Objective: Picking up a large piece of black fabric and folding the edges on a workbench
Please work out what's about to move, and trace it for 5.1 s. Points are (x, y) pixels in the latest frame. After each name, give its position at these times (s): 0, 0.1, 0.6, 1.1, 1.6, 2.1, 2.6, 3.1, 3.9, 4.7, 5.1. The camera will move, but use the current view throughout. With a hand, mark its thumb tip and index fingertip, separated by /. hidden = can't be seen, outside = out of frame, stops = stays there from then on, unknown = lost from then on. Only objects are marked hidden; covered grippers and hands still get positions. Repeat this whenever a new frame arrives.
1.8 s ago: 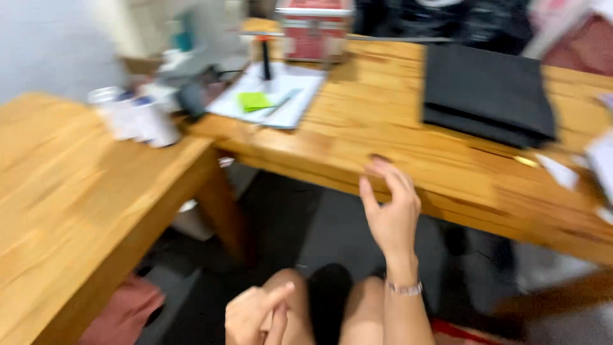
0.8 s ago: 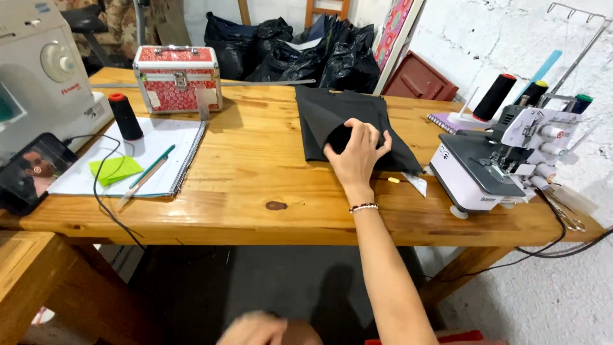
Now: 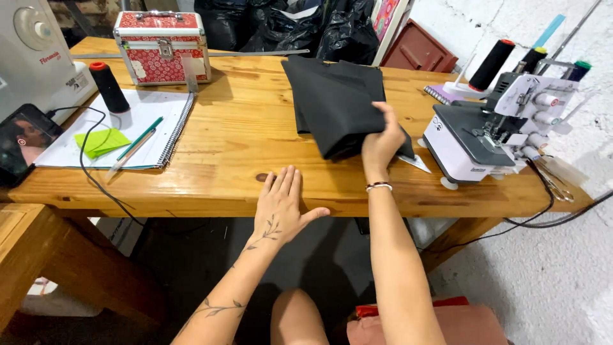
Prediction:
black fabric piece: (340, 107) (354, 106) (493, 184) outside (322, 338) outside outside outside outside outside outside
left hand: (330, 212)/(298, 173) (331, 212)/(298, 172) (327, 207)/(299, 170) (308, 195)/(298, 166) (301, 208)/(299, 188) (260, 339)/(263, 338) outside/(239, 326) outside outside/(197, 339) outside outside
right hand: (381, 123)/(371, 106) (408, 116)/(402, 105) (479, 167)/(479, 160) (437, 243)/(431, 232) (372, 271)/(350, 259) (274, 300)/(278, 278) (282, 295)/(278, 295) (284, 299)/(273, 300) (304, 290)/(301, 291) outside outside/(249, 344)

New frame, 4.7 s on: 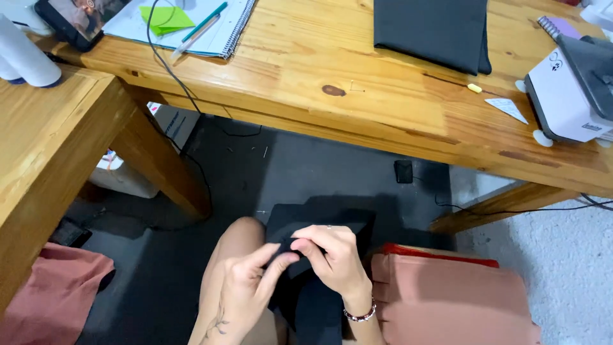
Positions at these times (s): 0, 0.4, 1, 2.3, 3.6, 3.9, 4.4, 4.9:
black fabric piece: (316, 273) (314, 267) (325, 263) (313, 272) (310, 268) (308, 271) (307, 272) (310, 276)
left hand: (293, 259)/(293, 260) (293, 260)/(296, 274) (268, 264)/(293, 244) (303, 264)/(304, 264) (300, 251)/(303, 245) (300, 248)/(303, 240) (301, 252)/(302, 250) (298, 250)/(302, 250)
right hand: (296, 241)/(294, 242) (302, 242)/(304, 239) (377, 226)/(375, 225) (308, 245)/(309, 239) (315, 226)/(298, 235) (297, 240)/(297, 242) (318, 230)/(295, 243) (311, 232)/(304, 237)

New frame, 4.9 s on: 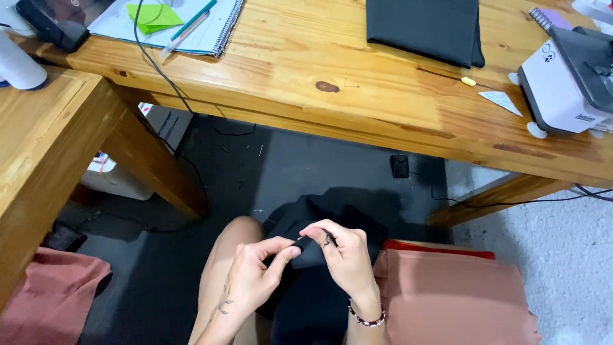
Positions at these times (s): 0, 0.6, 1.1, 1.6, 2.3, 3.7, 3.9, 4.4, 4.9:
black fabric piece: (308, 273) (311, 272) (313, 272) (313, 269) (314, 272) (317, 271) (314, 266) (317, 263) (311, 263)
left hand: (296, 248)/(300, 248) (300, 251)/(300, 254) (298, 249)/(302, 249) (302, 248)/(310, 240) (303, 247)/(309, 239) (298, 246)/(302, 241) (287, 236)/(291, 230) (293, 238)/(285, 252) (298, 238)/(310, 224)
right hand: (308, 229)/(301, 234) (314, 228)/(308, 227) (301, 247)/(305, 234) (310, 233)/(305, 232) (307, 237)/(307, 233) (343, 224)/(335, 195) (329, 235)/(354, 194) (316, 238)/(336, 221) (303, 244)/(327, 216)

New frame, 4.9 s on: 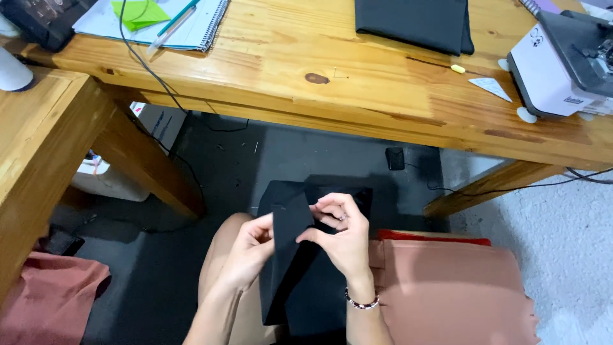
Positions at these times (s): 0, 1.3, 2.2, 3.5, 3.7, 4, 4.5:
black fabric piece: (305, 254) (300, 249) (302, 247) (301, 240) (307, 240) (300, 242) (306, 250)
left hand: (290, 230)/(302, 216) (263, 224)/(267, 226) (280, 238)/(275, 240) (251, 221)/(262, 224) (251, 227)/(264, 228) (249, 241)/(259, 236) (290, 265)/(297, 255)
right hand: (296, 236)/(318, 207) (329, 224)/(326, 220) (323, 240)/(319, 216) (344, 221)/(326, 216) (354, 221)/(336, 209) (342, 232)/(330, 230) (328, 257)/(332, 261)

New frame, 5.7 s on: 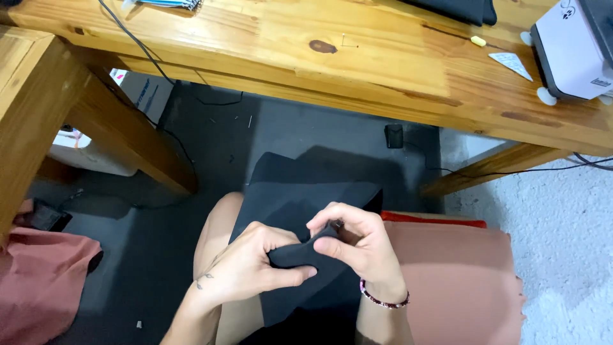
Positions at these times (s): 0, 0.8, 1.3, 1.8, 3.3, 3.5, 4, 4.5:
black fabric piece: (302, 244) (303, 235) (304, 234) (309, 232) stops
left hand: (317, 273)/(283, 272) (311, 252)/(287, 251) (311, 254)/(296, 258) (312, 250)/(302, 256) (323, 247)/(319, 239) (319, 247)/(316, 244) (318, 247)/(309, 252) (317, 239)/(314, 244)
right hand: (313, 243)/(312, 228) (336, 205)/(323, 199) (321, 201)/(323, 201) (327, 204)/(332, 203) (335, 205)/(337, 202) (331, 200)/(334, 201) stops

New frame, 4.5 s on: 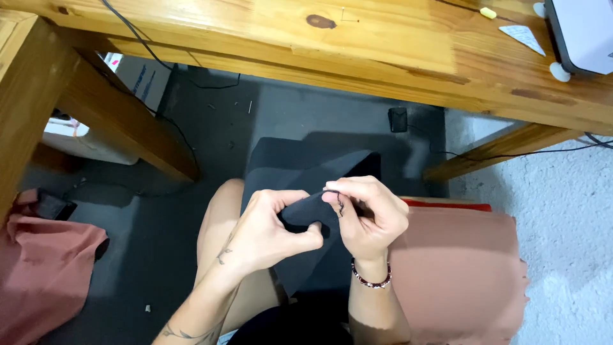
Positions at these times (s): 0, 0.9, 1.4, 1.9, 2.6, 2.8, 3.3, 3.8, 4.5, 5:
black fabric piece: (308, 216) (309, 207) (310, 212) (311, 190) (297, 193) (296, 195) (299, 197) (300, 198) (302, 205) (309, 207)
small sewing pin: (351, 21) (351, 21) hidden hidden (300, 188) (299, 189) hidden hidden hidden hidden
left hand: (316, 224)/(313, 230) (308, 221)/(302, 224) (299, 210)/(290, 217) (303, 197)/(293, 201) (293, 191)/(274, 201) (293, 193)/(282, 201) (297, 191)/(277, 202) (301, 194)/(298, 197) (304, 190)/(287, 210) (311, 207)/(308, 223)
right hand: (328, 181)/(328, 186) (328, 156)/(316, 166) (352, 26)/(359, 5) (375, 30)/(367, 31) (311, 193)/(305, 190) (312, 195)/(305, 190) (312, 200)/(307, 192) (316, 197)/(315, 203) (313, 198)/(330, 201) (311, 219)/(345, 214)

